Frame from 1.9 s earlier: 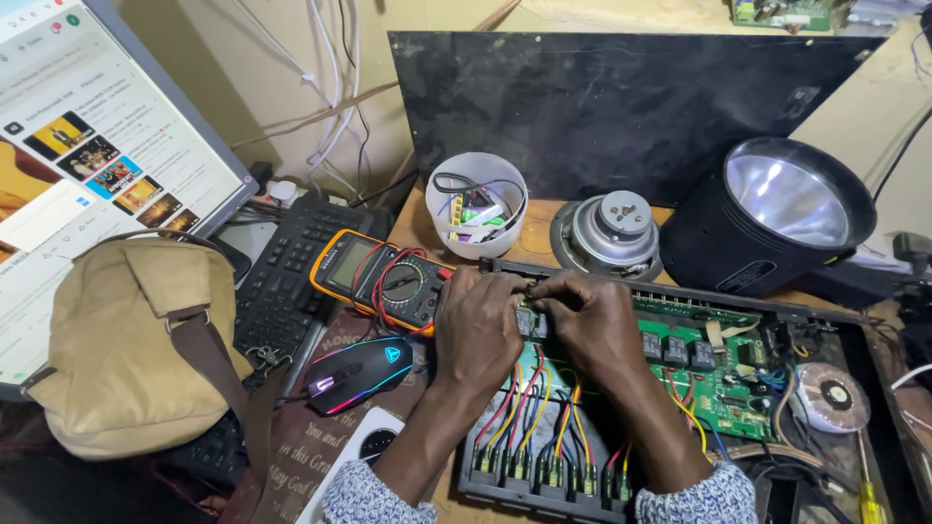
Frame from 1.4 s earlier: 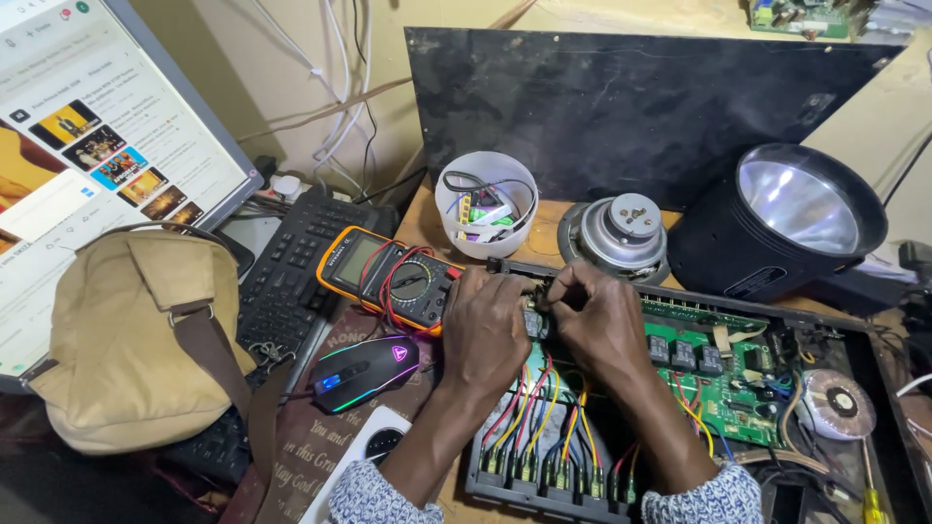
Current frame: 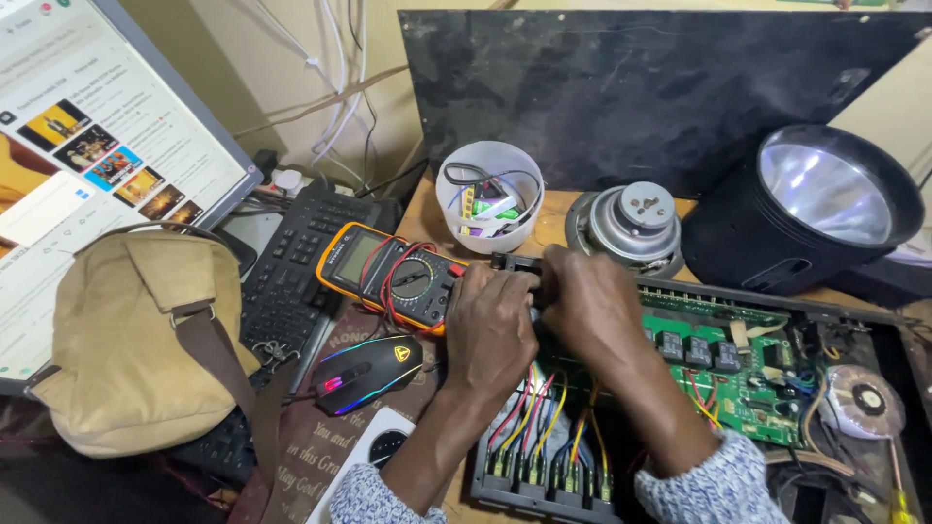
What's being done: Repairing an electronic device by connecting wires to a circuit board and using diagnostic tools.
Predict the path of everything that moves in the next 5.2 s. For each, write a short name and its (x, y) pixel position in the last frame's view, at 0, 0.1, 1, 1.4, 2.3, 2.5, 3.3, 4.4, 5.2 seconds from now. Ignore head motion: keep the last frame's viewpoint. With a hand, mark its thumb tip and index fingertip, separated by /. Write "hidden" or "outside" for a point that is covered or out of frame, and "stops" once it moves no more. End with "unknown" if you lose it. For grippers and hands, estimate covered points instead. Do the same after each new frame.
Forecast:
short beige ribbon cable: (748, 333) (748, 333) (748, 333) (748, 333) (748, 333) (748, 333) (753, 322) (773, 332) (774, 331)
left hand: (525, 300)/(537, 284) (523, 300)/(533, 285) (538, 299)/(551, 268) (543, 300)/(560, 270) (565, 352)/(557, 297) (568, 349)/(565, 303) (768, 319)/(751, 326) (779, 340)/(787, 338) (775, 339)/(783, 335)
right hand: (556, 303)/(547, 294) (548, 308)/(543, 292) (585, 331)/(572, 328) (589, 329)/(576, 329) (644, 461)/(633, 437) outside/(692, 504) outside/(687, 516) (692, 520)/(688, 512) (689, 519)/(688, 513)

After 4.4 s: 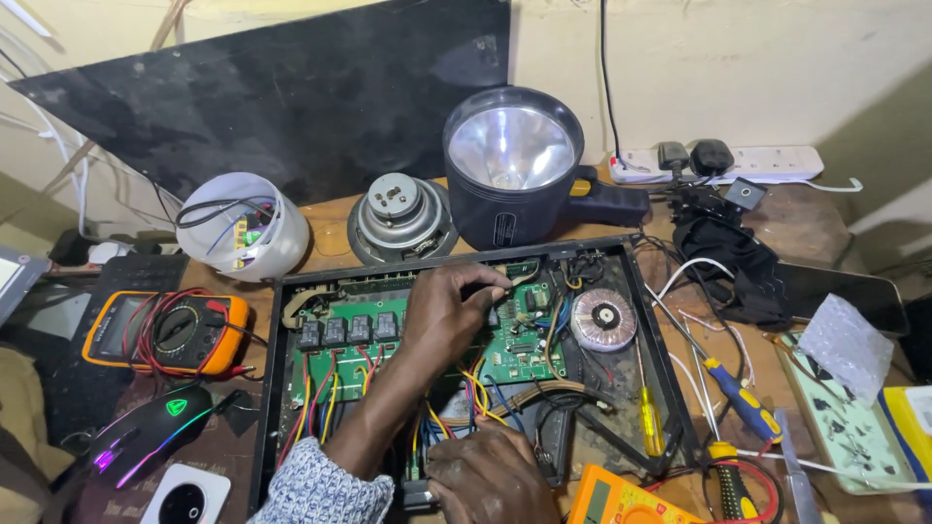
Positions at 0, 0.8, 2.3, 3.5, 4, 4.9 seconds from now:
left hand: (502, 288)/(510, 283) (503, 287)/(510, 281) (483, 304)/(496, 301) (379, 422)/(378, 403) stops
right hand: (428, 476)/(427, 470) (429, 476)/(427, 472) (431, 473)/(421, 470) (526, 325)/(528, 314) (560, 311)/(550, 291) (552, 307)/(549, 277)

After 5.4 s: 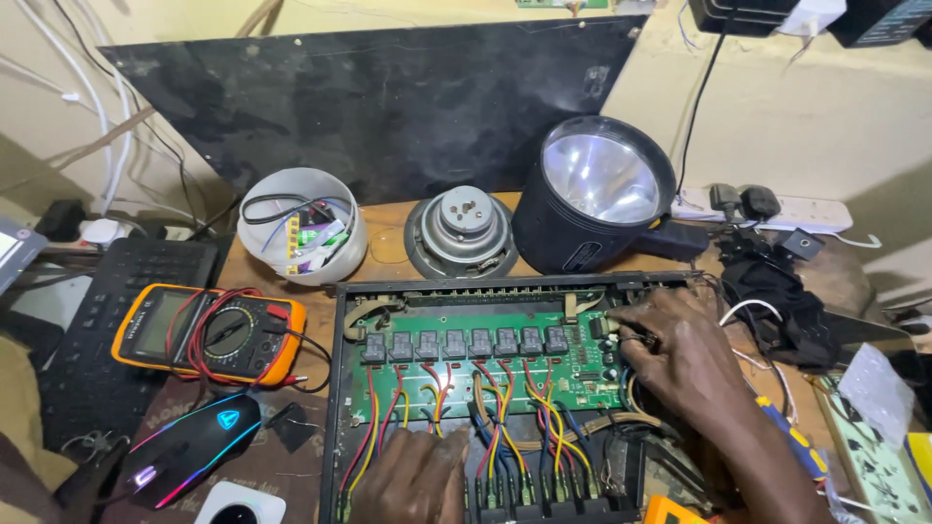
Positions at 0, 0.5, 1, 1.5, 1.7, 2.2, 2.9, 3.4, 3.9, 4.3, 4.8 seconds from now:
blue and tan transformer wire bundle: (629, 362) (629, 362) (629, 362) (629, 362) (629, 362) (629, 362) (629, 362) (635, 361) (616, 339) (602, 329) (609, 334)
small metal screw: hidden hidden hidden (710, 344) (683, 349) (682, 372) (680, 402) (691, 404) (701, 407) (693, 410) (688, 400)
left hand: (465, 444)/(466, 436) (467, 443)/(469, 437) (466, 458)/(467, 438) (469, 461)/(468, 443) (469, 460)/(470, 442) (475, 455)/(474, 440) (547, 453)/(552, 435) (676, 458)/(635, 355) (615, 355)/(603, 353) (587, 338)/(579, 328) (597, 346)/(586, 344)
right hand: (625, 342)/(614, 314) (625, 339)/(613, 332) (624, 339)/(609, 316) (696, 363)/(691, 344) (698, 367)/(689, 336) (660, 410)/(651, 382) (690, 438)/(681, 392) (709, 421)/(692, 393) (713, 420)/(706, 393) (701, 424)/(692, 401) (703, 415)/(700, 396)

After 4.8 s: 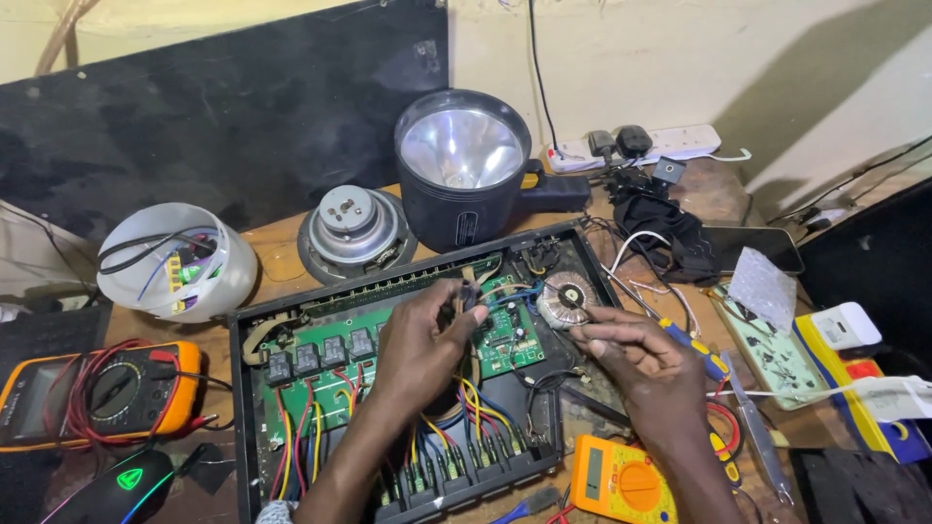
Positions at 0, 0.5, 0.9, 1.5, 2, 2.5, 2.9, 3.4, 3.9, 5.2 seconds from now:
small metal screw: (577, 336) (581, 321) (578, 325) (537, 334) hidden hidden hidden (513, 371) (507, 371) (496, 366)
left hand: (482, 307)/(477, 308) (483, 311)/(476, 296) (483, 312)/(475, 300) (484, 313)/(485, 285) (485, 313)/(488, 288) (485, 314)/(487, 291) (481, 310)/(485, 292) stops
right hand: (591, 347)/(587, 330) (587, 337)/(593, 305) (582, 340)/(584, 317) (546, 342)/(529, 330) (526, 363)/(526, 364) (493, 390)/(501, 364) (575, 352)/(584, 345) (525, 377)/(518, 369) (510, 380)/(509, 375) (500, 368)/(495, 361)

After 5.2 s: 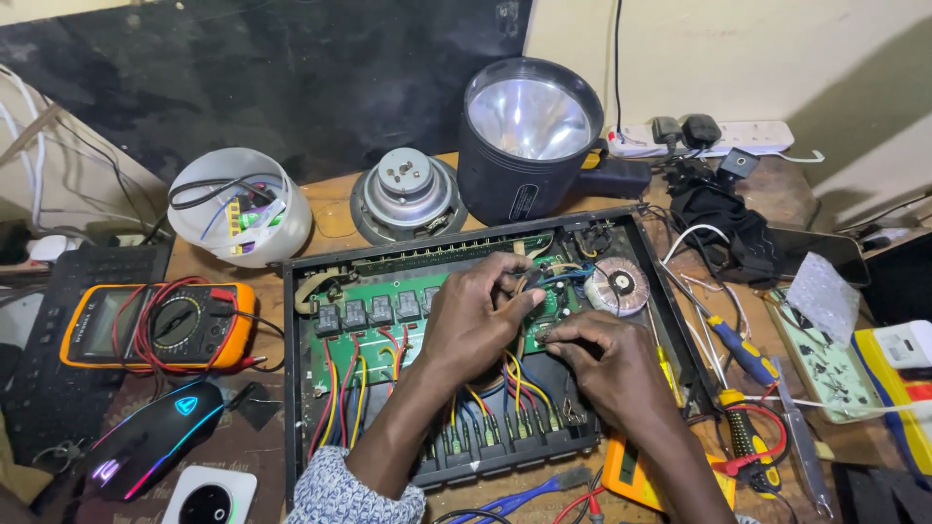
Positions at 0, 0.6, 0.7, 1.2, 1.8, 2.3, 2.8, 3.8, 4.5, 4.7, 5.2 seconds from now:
small metal screw: (540, 342) (539, 339) (539, 338) (541, 339) (540, 341) (584, 328) (632, 314) (558, 324) (628, 316) (649, 314) (630, 328)
left hand: (539, 293)/(533, 265) (532, 298)/(531, 265) (532, 298)/(531, 264) (532, 298)/(532, 264) (533, 299)/(531, 265) (541, 291)/(536, 271) (540, 291)/(537, 272) (535, 301)/(537, 269) (537, 305)/(539, 261) (530, 302)/(554, 265) (567, 325)/(537, 317)
right hand: (544, 345)/(540, 338) (549, 347)/(539, 336) (550, 346)/(541, 336) (550, 347)/(542, 336) (547, 346)/(541, 339) (581, 343)/(577, 312) (651, 321)/(629, 315) (563, 331)/(562, 320) (587, 328)/(581, 312) (654, 336)/(650, 319) (636, 373)/(624, 353)

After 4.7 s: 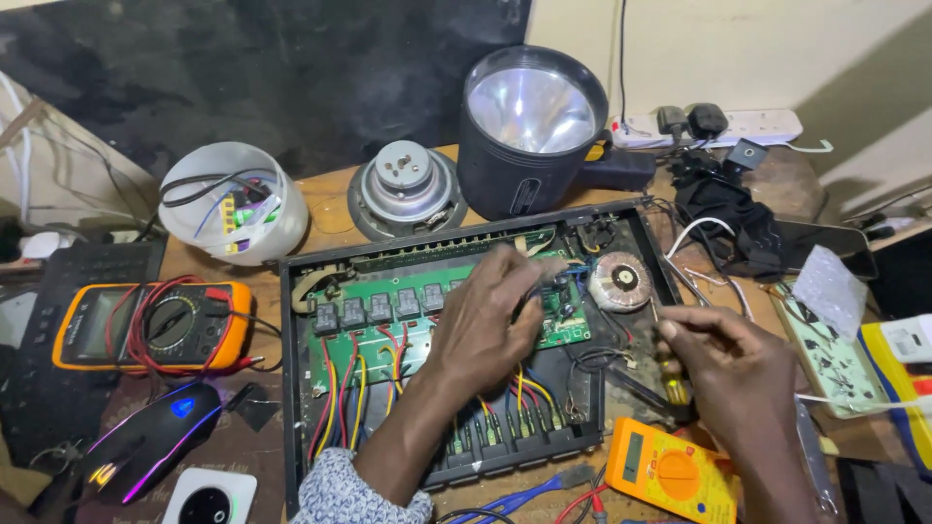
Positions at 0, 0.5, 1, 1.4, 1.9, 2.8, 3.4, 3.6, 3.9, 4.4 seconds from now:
small metal screw: (655, 311) (636, 326) (617, 340) (588, 320) (573, 317) (569, 320) hidden hidden hidden (577, 319)
left hand: (533, 300)/(558, 262) (571, 323)/(540, 315) (558, 315)/(534, 309) (556, 315)/(539, 308) (552, 314)/(541, 306) (550, 310)/(538, 305) (549, 309)/(537, 302) (548, 308)/(537, 303) (547, 312)/(537, 304) (556, 313)/(541, 309)
right hand: (660, 334)/(656, 316) (641, 370)/(628, 350) (631, 347)/(617, 338) (602, 327)/(593, 318) (590, 329)/(575, 321) (583, 330)/(573, 320) (581, 329)/(571, 322) (575, 333)/(574, 329) (578, 333)/(574, 320) (585, 331)/(581, 323)

